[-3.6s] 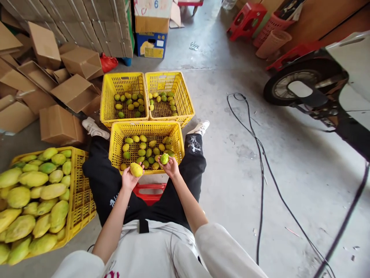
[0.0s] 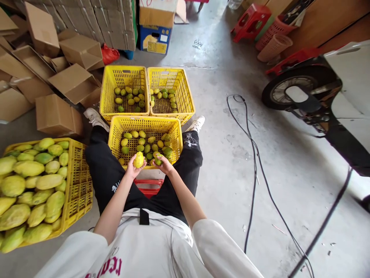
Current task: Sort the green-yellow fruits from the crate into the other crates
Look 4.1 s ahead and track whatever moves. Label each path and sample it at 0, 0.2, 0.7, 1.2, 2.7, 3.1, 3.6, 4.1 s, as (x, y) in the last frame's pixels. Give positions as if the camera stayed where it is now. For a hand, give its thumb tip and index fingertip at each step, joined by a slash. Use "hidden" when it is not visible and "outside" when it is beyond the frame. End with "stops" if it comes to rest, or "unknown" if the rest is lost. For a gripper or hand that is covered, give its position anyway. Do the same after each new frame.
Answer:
left hand: (136, 155)/(140, 154) (135, 156)/(141, 153) (136, 156)/(141, 154) (135, 156)/(139, 154) (138, 157)/(141, 154) (136, 158)/(140, 154) (137, 159)/(141, 155) (137, 163)/(141, 156)

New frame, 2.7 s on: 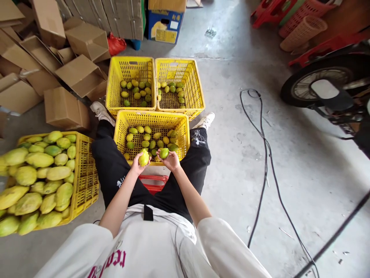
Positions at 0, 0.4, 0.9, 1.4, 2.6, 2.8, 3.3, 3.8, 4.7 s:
green lemon: (164, 153) (163, 155) (164, 153) (163, 153) (162, 152) (165, 155) (170, 157) (171, 156) (163, 158)
right hand: (166, 150)/(165, 150) (161, 151)/(164, 151) (167, 149)/(165, 148) (166, 151)/(165, 149) (164, 148)/(164, 148) (164, 150)/(166, 150) (169, 151)/(170, 152) (173, 151)/(172, 153) (162, 152)/(162, 153)

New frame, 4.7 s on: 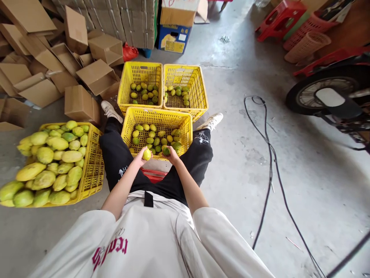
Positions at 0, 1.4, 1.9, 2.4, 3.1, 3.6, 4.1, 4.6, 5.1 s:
yellow lemon: (147, 154) hidden (151, 153) (150, 150) (149, 147) (152, 149) stops
green lemon: (166, 151) (169, 152) (173, 150) (175, 152) (170, 147) stops
right hand: (166, 146)/(166, 146) (169, 147)/(168, 150) (173, 144)/(173, 147) (175, 146)/(175, 148) (172, 144)/(172, 144) (172, 144)/(171, 144) (173, 142)/(171, 143) (168, 143)/(169, 143) (171, 142)/(168, 143)

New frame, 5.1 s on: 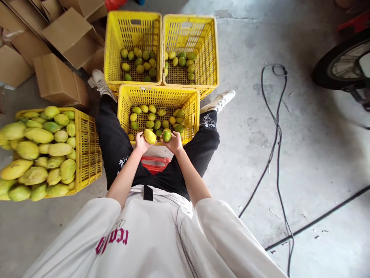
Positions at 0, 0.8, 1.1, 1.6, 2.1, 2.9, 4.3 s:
green lemon: (166, 135) (169, 137) (168, 134) (168, 137) (168, 133) (168, 137) (192, 58)
left hand: (144, 131)/(149, 131) (153, 133)/(154, 134) (147, 133)/(153, 132) (152, 133)/(153, 132) (147, 130)/(149, 130) (149, 132)/(149, 131) (143, 131)/(147, 130)
right hand: (170, 130)/(167, 131) (168, 131)/(169, 130) (172, 132)/(171, 129) (168, 131)/(166, 132) (170, 129)/(170, 130) (167, 132)/(169, 132) (206, 75)/(197, 65)

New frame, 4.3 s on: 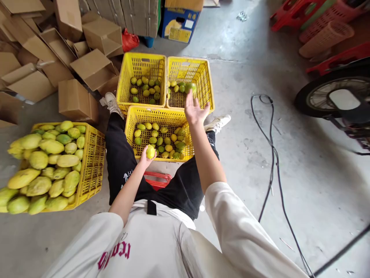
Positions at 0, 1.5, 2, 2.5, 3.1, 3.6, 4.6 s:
yellow lemon: (150, 151) (148, 96) stops
green lemon: (191, 88) (183, 92) stops
left hand: (147, 146)/(152, 146) (152, 140)/(153, 139) unknown
right hand: (205, 103)/(197, 95) (164, 150)/(165, 148) unknown

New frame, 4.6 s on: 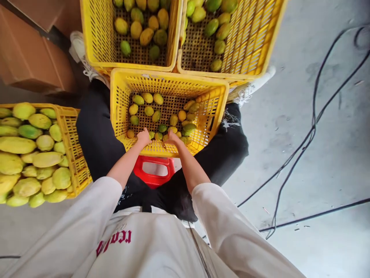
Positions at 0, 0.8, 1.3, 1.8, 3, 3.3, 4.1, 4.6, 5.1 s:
yellow-green lemon: hidden (145, 145) (147, 153) (146, 152) (144, 149) (142, 150) (145, 148) (146, 150) (146, 142)
pale yellow lemon: hidden (166, 151) (164, 159) (175, 152) (180, 160) (170, 158) (173, 155) (170, 160) (173, 155)
left hand: (151, 142)/(144, 130) (150, 149)/(146, 141) (150, 159)/(150, 153) (149, 147)/(146, 144) (137, 142)/(145, 143) (138, 142)/(143, 141) (137, 140)/(145, 139) (142, 140)/(151, 140) (137, 141)/(146, 132)
right hand: (165, 142)/(168, 132) (164, 145)/(163, 142) (162, 150)/(164, 148) (182, 140)/(171, 138) (180, 145)/(179, 141) (179, 148)/(173, 137) (177, 144)/(170, 137) (173, 143)/(170, 141) (178, 143)/(172, 138)

